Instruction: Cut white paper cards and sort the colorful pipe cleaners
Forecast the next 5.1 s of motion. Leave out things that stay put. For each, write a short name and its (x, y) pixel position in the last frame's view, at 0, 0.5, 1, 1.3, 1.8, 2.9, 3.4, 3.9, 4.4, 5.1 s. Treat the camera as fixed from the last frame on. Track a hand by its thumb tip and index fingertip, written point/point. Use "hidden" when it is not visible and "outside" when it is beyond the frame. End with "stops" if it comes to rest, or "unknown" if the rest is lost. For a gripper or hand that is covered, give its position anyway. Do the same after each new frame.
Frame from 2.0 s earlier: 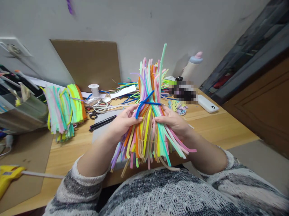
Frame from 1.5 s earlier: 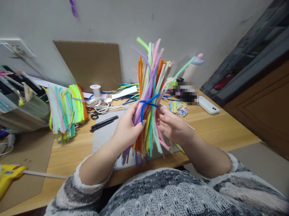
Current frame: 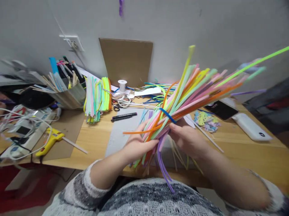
multicolor pipe cleaner bundle with blue tie: (169, 115) (105, 84) (111, 92) stops
mint, pink and yellow pipe cleaner bundle: (92, 98) (92, 98) (92, 98) (94, 89) (110, 69) (197, 133) stops
left hand: (160, 139)/(155, 117) (111, 99)/(98, 88) (91, 98)/(86, 96) (97, 104)/(89, 100) (113, 103)/(104, 96) (188, 142)/(182, 141) (193, 144)/(185, 141) (191, 140)/(187, 141) (190, 140)/(186, 140) (189, 142)/(185, 140)
right hand: (168, 122)/(164, 109) (211, 123)/(210, 121) (200, 126)/(198, 124) (196, 126)/(194, 125) (195, 127)/(191, 126) (195, 142)/(182, 128) (184, 140)/(180, 129) (189, 144)/(180, 129) (192, 146)/(179, 128) (191, 142)/(181, 127)

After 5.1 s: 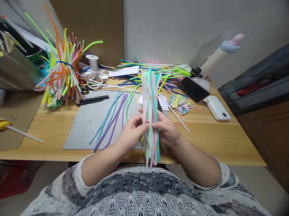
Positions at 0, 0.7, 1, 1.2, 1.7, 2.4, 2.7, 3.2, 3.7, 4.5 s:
mint, pink and yellow pipe cleaner bundle: (151, 116) (152, 115) (161, 107) (172, 100) (167, 108) (177, 109) (197, 102) (205, 99) (195, 101) (186, 102)
few pale pink pipe cleaners: hidden hidden hidden hidden (162, 107) (168, 114) (158, 132) (98, 101) (98, 106) (113, 95)
left hand: (151, 124)/(148, 123) (155, 126)/(154, 124) (158, 123)/(159, 124) (166, 136)/(166, 138) (163, 124)/(167, 130) (150, 134)/(149, 143) (132, 148)/(132, 158) (99, 128)/(103, 125) (95, 122)/(97, 113) (120, 111)/(117, 108)
right hand: (151, 125)/(146, 110) (149, 125)/(146, 111) (153, 121)/(154, 110) (161, 117)/(164, 106) (156, 117)/(158, 112) (176, 108)/(175, 99) (198, 101)/(199, 92) (202, 101)/(206, 94) (191, 103)/(193, 95) (182, 106)/(181, 97)

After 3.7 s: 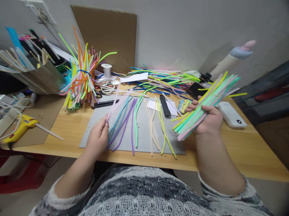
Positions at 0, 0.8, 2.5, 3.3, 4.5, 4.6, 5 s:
mint, pink and yellow pipe cleaner bundle: (205, 106) (196, 107) (203, 112) (193, 111) (139, 122) (130, 118) (119, 114)
few pale pink pipe cleaners: (113, 108) (128, 100) stops
few purple pipe cleaners: (126, 123) (128, 118) (158, 72) (149, 70) stops
left hand: (108, 123)/(110, 115) (130, 114)/(127, 111) (152, 68)/(151, 67) (123, 130)/(122, 116) (139, 116)/(145, 111) (131, 109)/(134, 111) (120, 107)/(120, 109)
right hand: (202, 108)/(203, 99) (193, 110)/(191, 101) (207, 108)/(204, 97) (193, 109)/(192, 101) (141, 133)/(142, 133) (142, 122)/(146, 127) (171, 86)/(165, 85)

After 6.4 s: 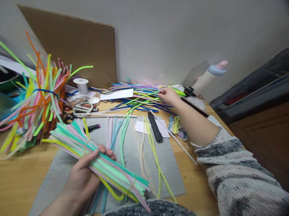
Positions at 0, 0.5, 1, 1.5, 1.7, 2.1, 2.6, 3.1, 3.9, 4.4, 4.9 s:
mint, pink and yellow pipe cleaner bundle: (97, 161) (97, 161) (97, 160) (97, 160) (97, 160) (97, 161) (96, 164) (100, 168) (101, 165) (100, 178) (103, 175)
few light lavender pipe cleaners: (150, 86) (162, 87) (192, 61) (171, 82) (176, 76) (160, 89) (135, 164) (134, 168) (132, 165) (134, 177) (123, 176)
left hand: (102, 149)/(103, 151) (102, 151)/(102, 152) (102, 151)/(103, 151) (102, 151)/(102, 150) (102, 151)/(102, 150) (103, 150)/(103, 150) (97, 155)/(112, 142) (101, 155)/(118, 146) (109, 160)/(116, 145) (99, 176)/(114, 146) (105, 187)/(116, 162)
right hand: (159, 95)/(159, 97) (174, 92)/(175, 91) (192, 73)/(187, 80) (168, 87)/(166, 87) (171, 84)/(170, 81) (160, 97)/(155, 93) (123, 160)/(119, 157) (119, 153)/(114, 161) (117, 161)/(117, 161) (120, 176)/(121, 170) (107, 191)/(112, 182)

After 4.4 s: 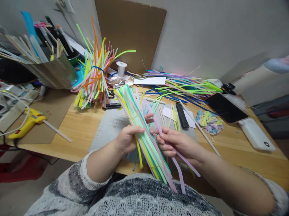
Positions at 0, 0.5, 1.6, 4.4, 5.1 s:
mint, pink and yellow pipe cleaner bundle: (142, 133) (144, 132) (145, 134) (105, 123) (130, 120)
few light lavender pipe cleaners: (166, 142) (157, 140) (160, 134) (138, 131) (133, 136)
left hand: (144, 131)/(152, 116) (148, 139)/(154, 127) (152, 135)/(151, 127) (114, 117)/(110, 105) (146, 132)/(129, 107)
right hand: (159, 135)/(157, 133) (149, 141)/(150, 139) (154, 126)/(156, 129) (130, 166)/(134, 138) (131, 165)/(130, 144)

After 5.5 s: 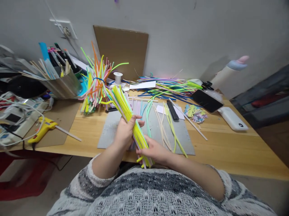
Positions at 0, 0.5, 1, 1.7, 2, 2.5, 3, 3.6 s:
mint, pink and yellow pipe cleaner bundle: (131, 123) (139, 119) (144, 118) (134, 105) (129, 111) (117, 108) (85, 95) (116, 106)
single pale pink pipe cleaner: hidden hidden hidden (143, 110) (142, 117) (139, 114) (138, 122) (130, 115)
left hand: (136, 115)/(134, 113) (145, 114)/(139, 110) (150, 117)/(146, 109) (142, 108)/(139, 101) (135, 112)/(134, 105) (120, 111)/(118, 103) (102, 101)/(100, 98) (118, 115)/(117, 101)
right hand: (137, 153)/(136, 143) (144, 133)/(142, 130) (148, 126)/(144, 128) (141, 110)/(145, 113) (141, 111)/(143, 112) (142, 117)/(145, 119) (135, 122)/(140, 123) (129, 115)/(131, 118)

